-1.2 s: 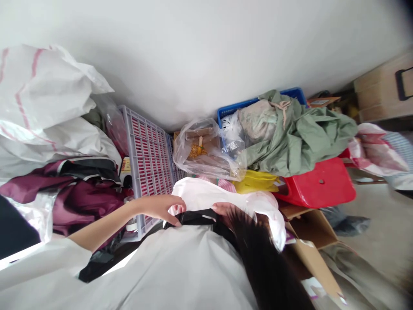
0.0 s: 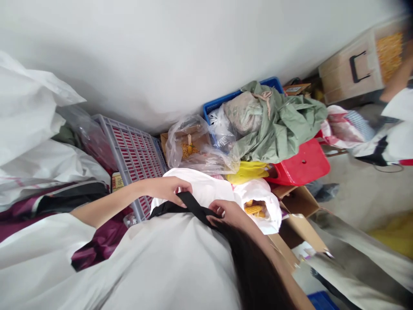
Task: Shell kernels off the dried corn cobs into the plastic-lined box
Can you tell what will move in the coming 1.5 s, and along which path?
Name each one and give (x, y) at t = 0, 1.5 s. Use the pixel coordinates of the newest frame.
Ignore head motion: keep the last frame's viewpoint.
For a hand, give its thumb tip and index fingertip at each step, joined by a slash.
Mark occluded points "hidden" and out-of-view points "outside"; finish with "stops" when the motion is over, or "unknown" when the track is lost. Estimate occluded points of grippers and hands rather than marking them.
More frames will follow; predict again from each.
left hand: (187, 207)/(190, 201) (155, 212)/(162, 207)
right hand: (208, 221)/(209, 217) (155, 214)/(166, 209)

